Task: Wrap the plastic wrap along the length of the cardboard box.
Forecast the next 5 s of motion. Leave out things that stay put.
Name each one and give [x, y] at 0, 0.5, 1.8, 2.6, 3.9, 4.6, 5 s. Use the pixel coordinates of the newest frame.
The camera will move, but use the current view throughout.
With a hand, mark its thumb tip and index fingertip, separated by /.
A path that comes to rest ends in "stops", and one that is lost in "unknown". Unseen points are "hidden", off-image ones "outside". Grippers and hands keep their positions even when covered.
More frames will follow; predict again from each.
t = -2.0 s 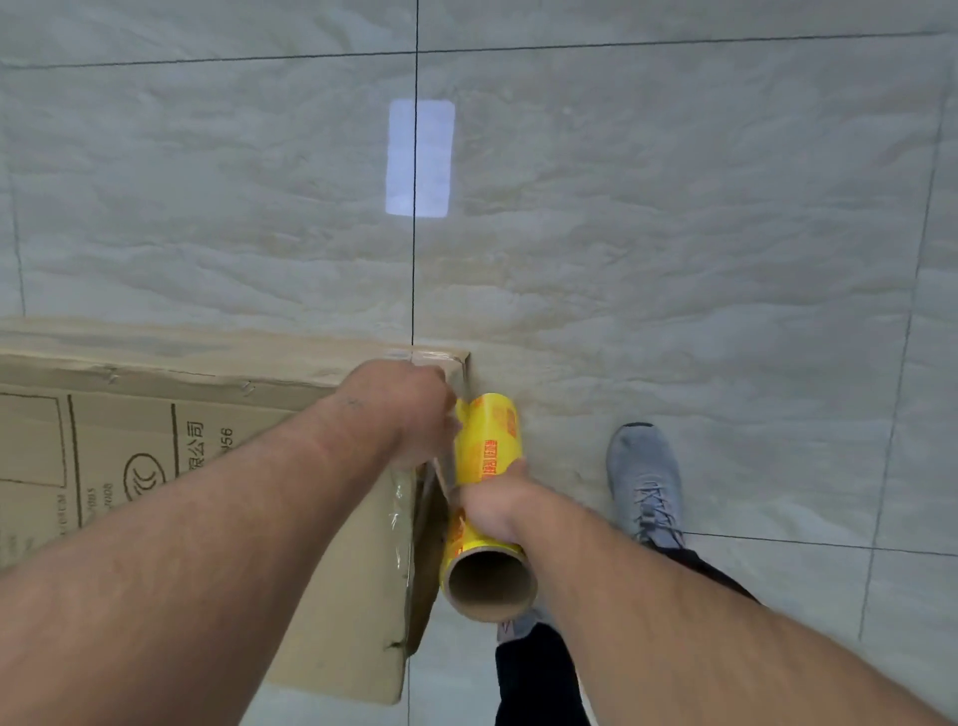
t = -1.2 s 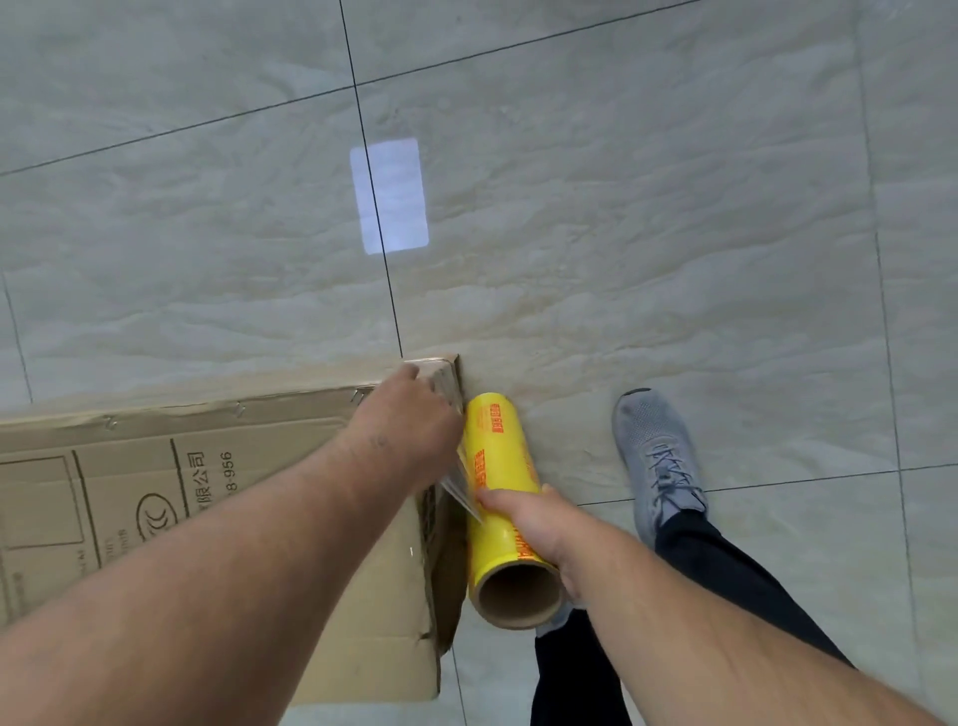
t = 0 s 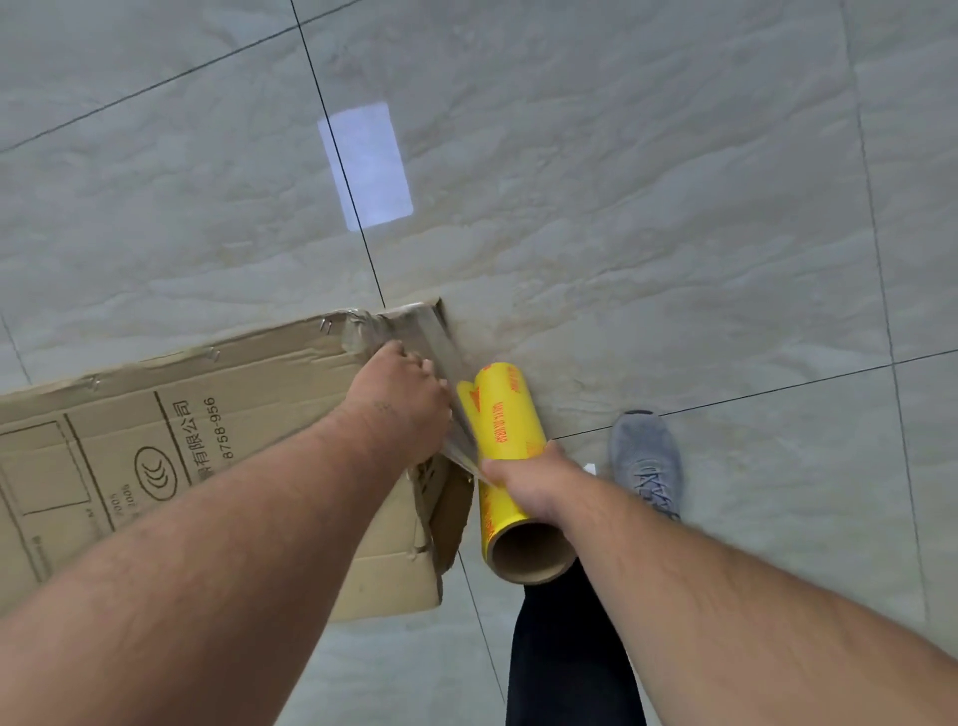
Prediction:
yellow plastic wrap roll: [513, 470] [475, 496] [491, 532] [475, 583] [408, 598] [417, 621] [387, 582]
left hand: [445, 405]/[429, 388] [426, 419]/[420, 389] [433, 484]/[430, 466] [443, 515]/[429, 500] [445, 562]/[439, 550] [439, 566]/[431, 552] unknown
right hand: [478, 458]/[541, 447] [482, 465]/[503, 475] [489, 502]/[473, 531] [448, 539]/[527, 547] [431, 574]/[431, 563] [403, 609]/[427, 601] [388, 573]/[423, 575]

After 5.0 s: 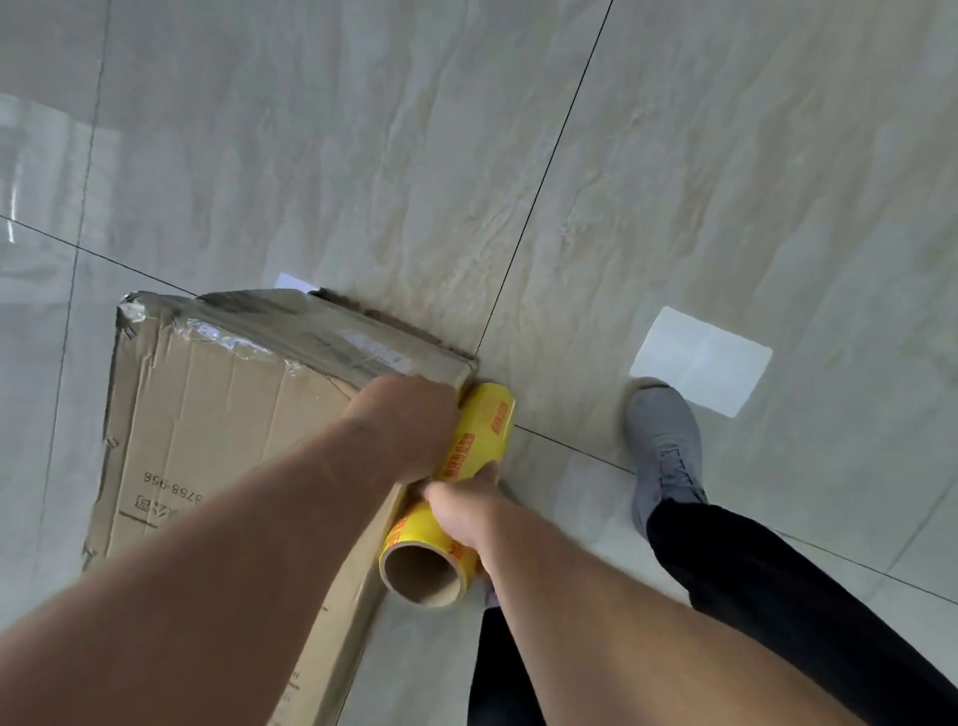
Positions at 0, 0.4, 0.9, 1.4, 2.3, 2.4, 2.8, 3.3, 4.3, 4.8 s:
yellow plastic wrap roll: [454, 491] [447, 499] [434, 548] [438, 551] [416, 563] [418, 576] [405, 611] [403, 613] [392, 635] [386, 647]
right hand: [433, 478]/[492, 465] [440, 484]/[440, 500] [423, 521]/[476, 526] [428, 536]/[438, 538] [414, 550]/[417, 548] [410, 558]/[426, 552] [383, 581]/[423, 589] [410, 596]/[400, 607] [394, 619]/[376, 629] [362, 629]/[430, 626]

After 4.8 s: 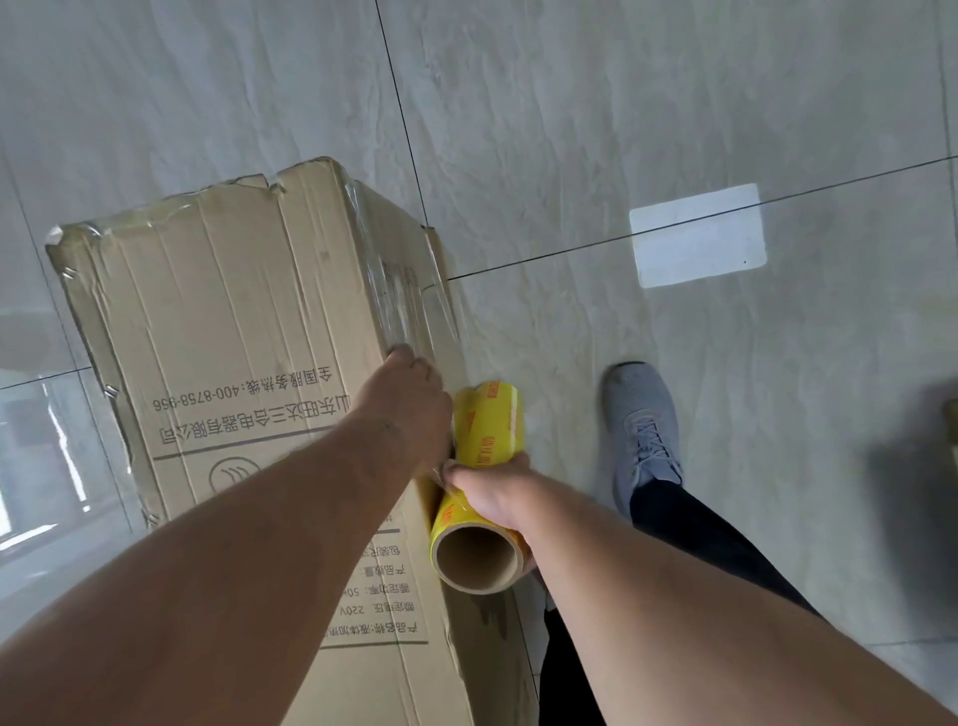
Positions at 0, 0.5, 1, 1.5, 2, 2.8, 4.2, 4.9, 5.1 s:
yellow plastic wrap roll: [484, 484] [483, 483] [490, 509] [501, 522] [494, 534] [501, 560] [525, 627] [514, 633] [536, 652]
left hand: [434, 428]/[431, 385] [425, 434]/[435, 409] [438, 463]/[440, 448] [447, 465]/[449, 450] [454, 482]/[445, 443] [447, 507]/[438, 484] [463, 583]/[464, 575] [475, 596]/[479, 562] [483, 615]/[488, 581]
right hand: [442, 462]/[523, 457] [469, 455]/[481, 483] [452, 472]/[510, 476] [473, 490]/[504, 499] [487, 492]/[506, 513] [491, 532]/[516, 537] [486, 619]/[528, 593] [504, 615]/[511, 623] [506, 628]/[540, 610]

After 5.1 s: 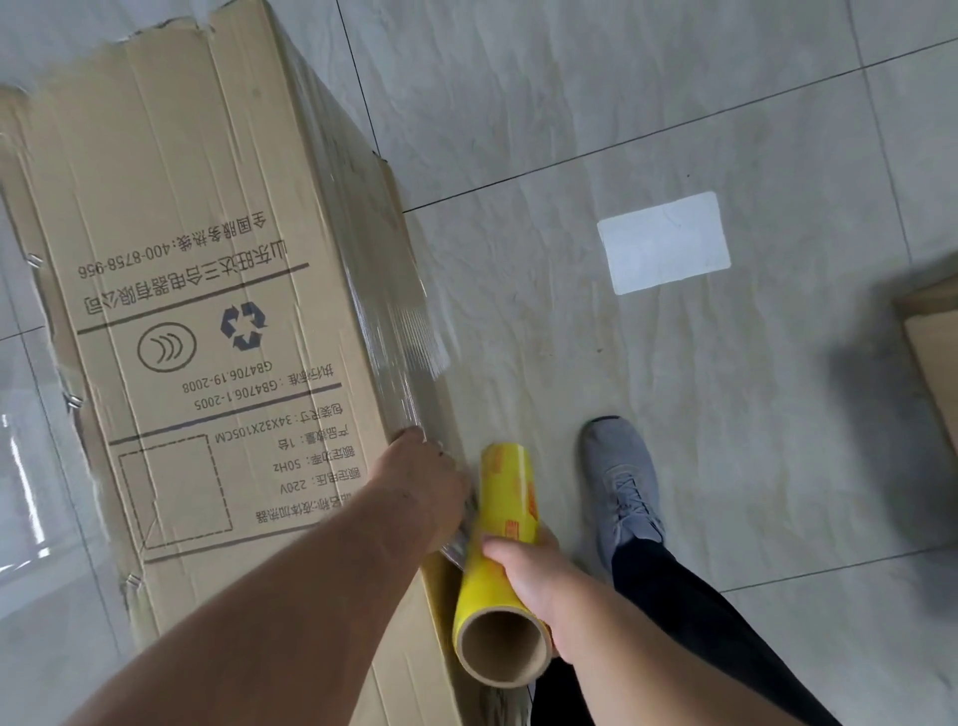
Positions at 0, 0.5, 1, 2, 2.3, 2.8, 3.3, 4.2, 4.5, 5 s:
yellow plastic wrap roll: [503, 560] [490, 564] [511, 588] [519, 626] [508, 646] [508, 648] [518, 678] [522, 697] [526, 719] outside
left hand: [438, 496]/[445, 473] [441, 511]/[430, 473] [460, 541]/[464, 490] [491, 584]/[452, 537] [463, 584]/[457, 524] [467, 605]/[454, 583] [479, 638]/[467, 584] [482, 662]/[470, 600] [488, 666]/[475, 614] [501, 690]/[485, 623]
right hand: [467, 524]/[510, 528] [469, 526]/[492, 565] [477, 578]/[507, 556] [484, 610]/[524, 588] [479, 593]/[540, 586] [496, 619]/[503, 641] [506, 629]/[528, 618] [506, 650]/[520, 664] [519, 687]/[524, 708] [501, 715]/[540, 674]

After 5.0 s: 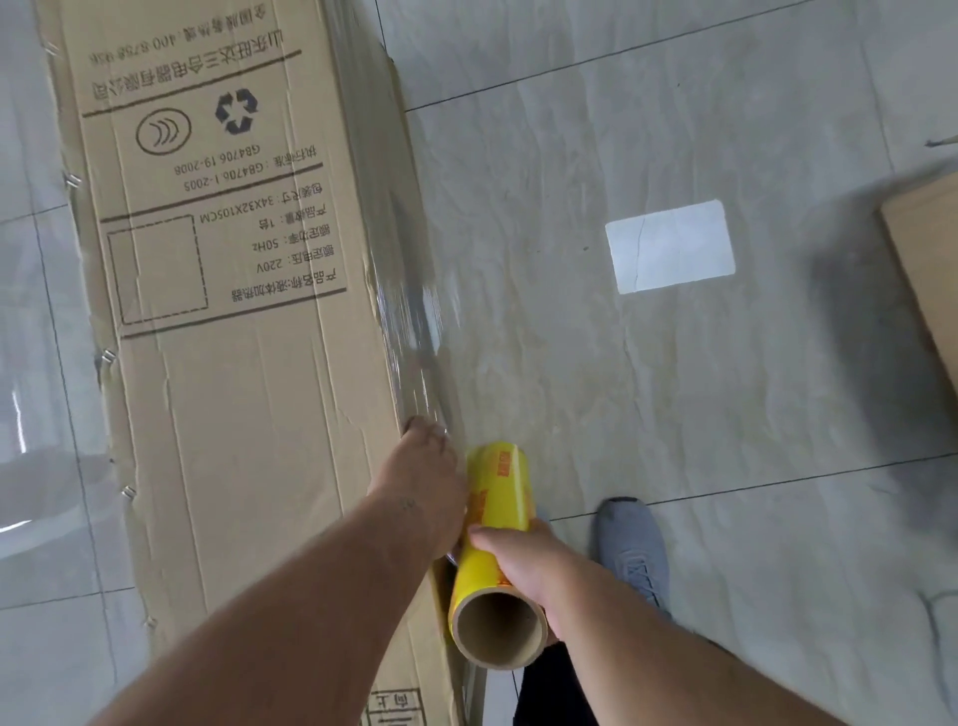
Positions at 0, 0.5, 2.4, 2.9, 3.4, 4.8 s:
yellow plastic wrap roll: [497, 552] [486, 553] hidden hidden [511, 638] outside
left hand: [458, 501]/[450, 451] [449, 507]/[445, 480] unknown
right hand: [455, 516]/[503, 518] [480, 524]/[489, 557] unknown

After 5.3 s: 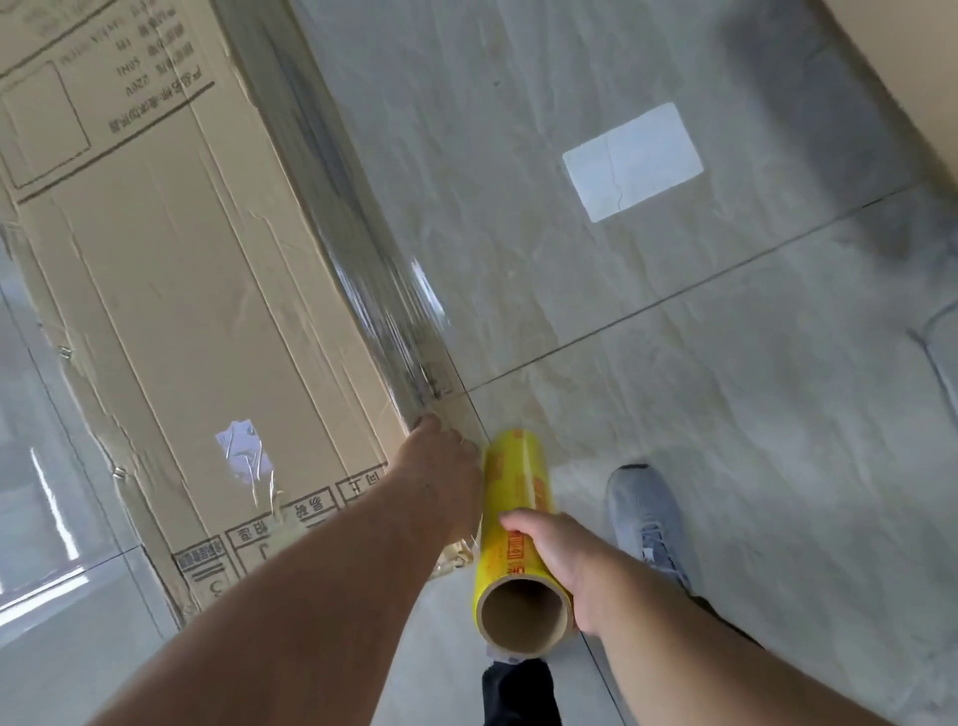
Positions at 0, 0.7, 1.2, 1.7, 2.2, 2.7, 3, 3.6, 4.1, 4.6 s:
yellow plastic wrap roll: [519, 540] [483, 580] [499, 637] [441, 596] [448, 619] [422, 638] [402, 605] [365, 659] [334, 648] [333, 666]
left hand: [469, 495]/[459, 468] [468, 514]/[440, 515] [498, 537]/[465, 525] [475, 551]/[466, 527] [475, 552]/[485, 524] [444, 578]/[446, 551] [415, 573]/[426, 548] [385, 598]/[388, 585] [343, 604]/[362, 581] [345, 617]/[338, 608]
right hand: [488, 508]/[514, 528] [488, 533]/[476, 560] [476, 603]/[519, 603] [453, 571]/[465, 591] [457, 596]/[453, 594] [410, 607]/[481, 629] [416, 593]/[442, 587] [352, 642]/[379, 645] [350, 648]/[349, 624] [354, 653]/[329, 650]

